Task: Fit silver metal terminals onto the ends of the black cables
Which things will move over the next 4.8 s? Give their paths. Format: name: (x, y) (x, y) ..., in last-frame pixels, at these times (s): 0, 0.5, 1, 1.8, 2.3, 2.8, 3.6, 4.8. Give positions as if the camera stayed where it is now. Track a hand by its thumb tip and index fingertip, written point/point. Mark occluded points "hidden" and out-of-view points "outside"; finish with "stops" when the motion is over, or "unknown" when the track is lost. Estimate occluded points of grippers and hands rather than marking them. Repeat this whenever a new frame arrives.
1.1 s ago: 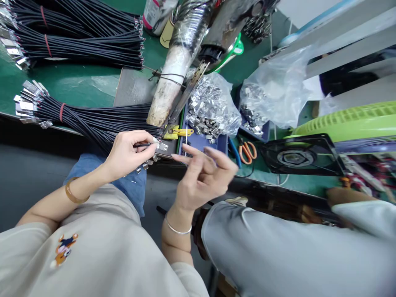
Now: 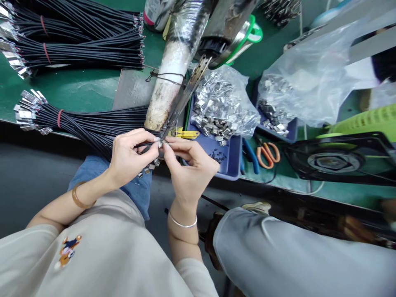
smartphone: hidden hidden hidden hidden hidden (217, 175) (169, 211) (166, 205)
left hand: (156, 143)/(156, 149) (155, 147)/(156, 152) (148, 166)/(149, 167) (118, 166)/(129, 161) (126, 218)/(123, 217) (131, 209)/(128, 211) (158, 178)/(190, 207) (157, 174)/(187, 201)
right hand: (166, 145)/(165, 151) (166, 151)/(164, 156) (210, 171)/(208, 171) (205, 158)/(213, 155) unknown

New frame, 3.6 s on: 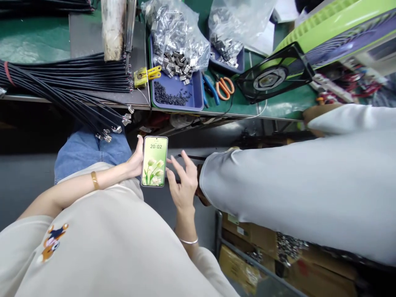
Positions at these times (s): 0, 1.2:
right hand: (163, 173)/(165, 158) (150, 189)/(151, 173)

